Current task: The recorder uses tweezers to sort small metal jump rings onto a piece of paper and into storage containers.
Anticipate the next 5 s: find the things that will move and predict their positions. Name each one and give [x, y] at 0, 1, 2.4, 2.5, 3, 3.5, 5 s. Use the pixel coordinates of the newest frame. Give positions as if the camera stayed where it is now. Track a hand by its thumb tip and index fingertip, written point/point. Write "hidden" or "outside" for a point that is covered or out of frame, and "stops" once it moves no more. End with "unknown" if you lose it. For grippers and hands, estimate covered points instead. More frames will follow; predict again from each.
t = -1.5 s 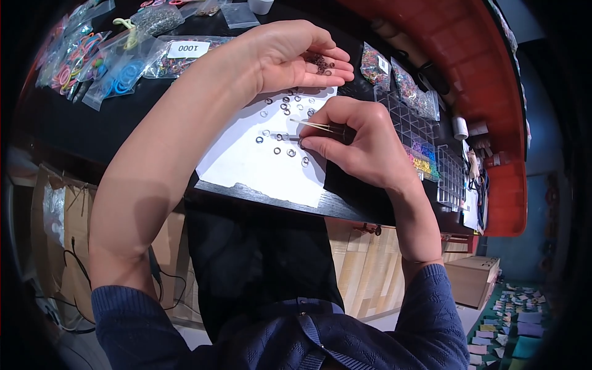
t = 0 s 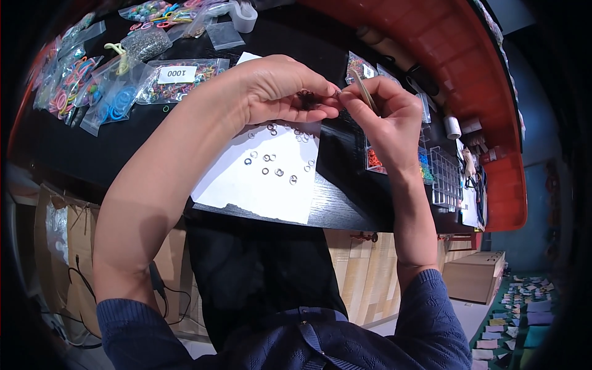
metal tweezers: [367, 96] [362, 93] [370, 89] [367, 89] [361, 94] [362, 100] [327, 130]
bunch of dark copper jump rings: [306, 99] [303, 96] [303, 90] [303, 91] [303, 94] [303, 94] [296, 76]
left hand: [338, 91]/[336, 96] [335, 90]/[332, 94] [337, 77]/[334, 82] [336, 79]/[334, 84] [334, 87]/[332, 88] [332, 88]/[332, 88] [315, 55]/[320, 64]
right hand: [349, 98]/[347, 94] [349, 98]/[344, 91] [348, 91]/[347, 84] [348, 90]/[346, 83] [346, 93]/[343, 85] [344, 95]/[340, 88] [319, 145]/[326, 138]

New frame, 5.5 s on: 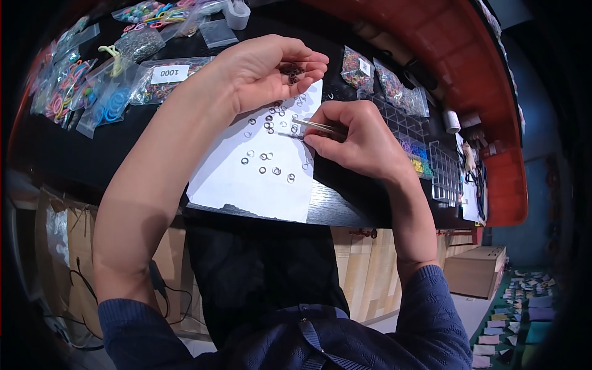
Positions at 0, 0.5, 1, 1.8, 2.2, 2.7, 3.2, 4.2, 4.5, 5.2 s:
metal tweezers: [323, 128] [349, 94] [335, 108] [320, 112] [318, 122] [319, 125] [354, 85] [340, 99] [348, 97] [347, 95]
bunch of dark copper jump rings: [291, 72] [300, 85] [293, 75] [295, 75] [293, 76] [293, 76] [303, 96] [310, 99] stops
left hand: [315, 53]/[321, 61] [322, 62]/[329, 74] [310, 55]/[316, 66] [317, 54]/[321, 65] [315, 55]/[320, 67] [314, 54]/[320, 67] [328, 79]/[330, 88] stops
right hand: [313, 139]/[319, 132] [333, 108]/[335, 103] [319, 117]/[316, 111] [311, 126]/[313, 118] [308, 132]/[308, 121] [307, 134]/[306, 120] [340, 91]/[337, 89] [333, 105]/[335, 96] [336, 102]/[341, 92] [338, 100]/[341, 90]

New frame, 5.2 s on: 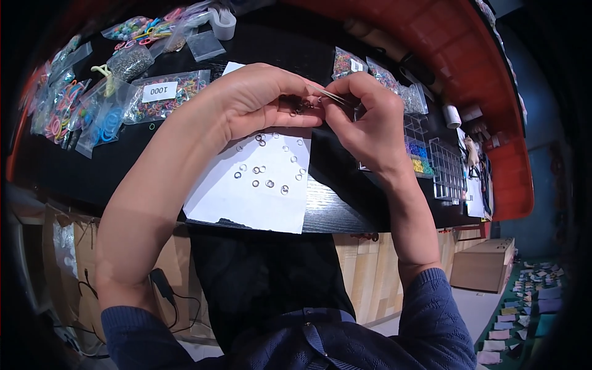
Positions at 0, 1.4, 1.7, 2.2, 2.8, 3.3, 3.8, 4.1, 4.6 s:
metal tweezers: [338, 99] hidden [465, 127] [459, 128] [463, 130] [458, 127] stops
bunch of dark copper jump rings: [299, 105] [387, 113] [392, 119] [395, 119] hidden hidden hidden hidden hidden
left hand: [315, 84]/[322, 93] [405, 98]/[403, 103] [405, 97]/[406, 107] [407, 96]/[408, 106] [409, 98]/[409, 102] [382, 117]/[383, 110] [372, 121]/[372, 111] [382, 115]/[379, 108] [364, 94]/[360, 87]
right hand: [328, 105]/[331, 94] [508, 94]/[488, 84] [486, 110]/[472, 103] [481, 108]/[467, 105] [483, 111]/[469, 107] [475, 107]/[460, 105] [473, 103]/[459, 102] [472, 103]/[457, 102] [479, 111]/[460, 106]

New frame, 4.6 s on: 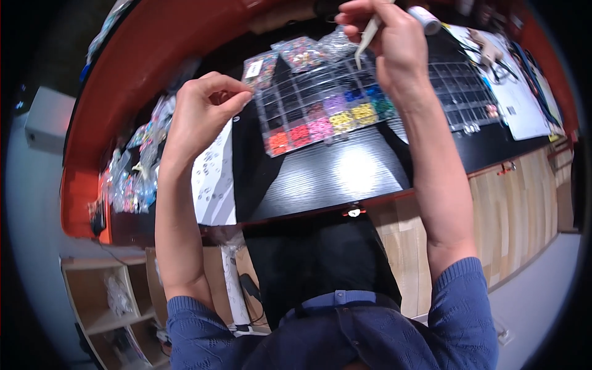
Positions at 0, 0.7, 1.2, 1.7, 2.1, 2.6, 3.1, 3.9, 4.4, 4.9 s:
metal tweezers: [368, 35] [283, 53] [211, 87] [218, 86] [224, 99] [224, 108] [220, 110] [204, 96] [206, 97] [227, 110]
left hand: [243, 99]/[242, 94] [192, 214]/[186, 208] [186, 162]/[183, 159] [210, 136]/[208, 136] [211, 133]/[208, 133] [207, 133]/[205, 128] [216, 138]/[214, 133] [194, 114]/[203, 111] [185, 113]/[200, 109] [190, 114]/[206, 110]
right hand: outside/[350, 10] [262, 34]/[260, 64] [186, 72]/[208, 91] [206, 93]/[217, 96] [223, 107]/[231, 107] [226, 114]/[229, 108] [220, 117]/[221, 112] [204, 113]/[205, 109] [206, 109]/[209, 106] [232, 125]/[231, 119]

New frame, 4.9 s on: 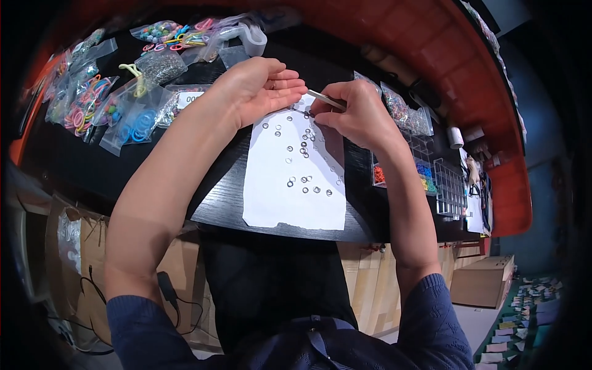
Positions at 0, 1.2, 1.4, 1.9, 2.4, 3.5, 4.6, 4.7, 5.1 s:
metal tweezers: [327, 101] [326, 86] [325, 78] [317, 95] [304, 106] [322, 77] [284, 112] [280, 112] [313, 82]
bunch of bronze jump rings: hidden hidden [289, 93] [276, 83] [269, 74] [292, 86] [276, 71] [274, 70] [279, 78]
left hand: [282, 66]/[291, 77] [290, 62]/[300, 70] [296, 66]/[309, 74] [284, 61]/[294, 68] [268, 51]/[281, 58] [291, 58]/[306, 64] [276, 46]/[289, 52] [274, 46]/[288, 51] [280, 51]/[292, 57]
right hand: [322, 119]/[320, 111] [319, 96]/[318, 89] [315, 83]/[313, 76] [316, 99]/[318, 98] [296, 117]/[297, 110] [310, 81]/[308, 75] [273, 120]/[273, 113] [274, 120]/[273, 113] [299, 86]/[299, 79]

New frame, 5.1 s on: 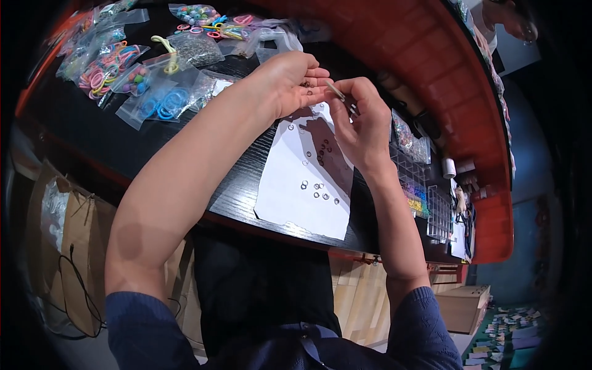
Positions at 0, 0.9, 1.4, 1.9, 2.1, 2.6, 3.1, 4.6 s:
metal tweezers: [342, 98] [357, 95] [353, 134] [343, 137] [341, 134] [337, 138] [363, 114] [367, 118]
bunch of bronze jump rings: [307, 88] [322, 100] [306, 91] [310, 88] [308, 89] [309, 91] [324, 108] [326, 116]
left hand: [314, 62]/[323, 71] [326, 70]/[336, 82] [321, 69]/[327, 81] [324, 67]/[331, 79] [324, 67]/[331, 78] [324, 69]/[331, 81] [338, 84]/[345, 99] [338, 96]/[344, 110]
right hand: [329, 100]/[331, 93] [343, 93]/[342, 88] [344, 146]/[343, 139] [333, 144]/[330, 136] [333, 144]/[333, 138] [330, 144]/[332, 137] [350, 116]/[352, 112] [354, 121]/[354, 118]

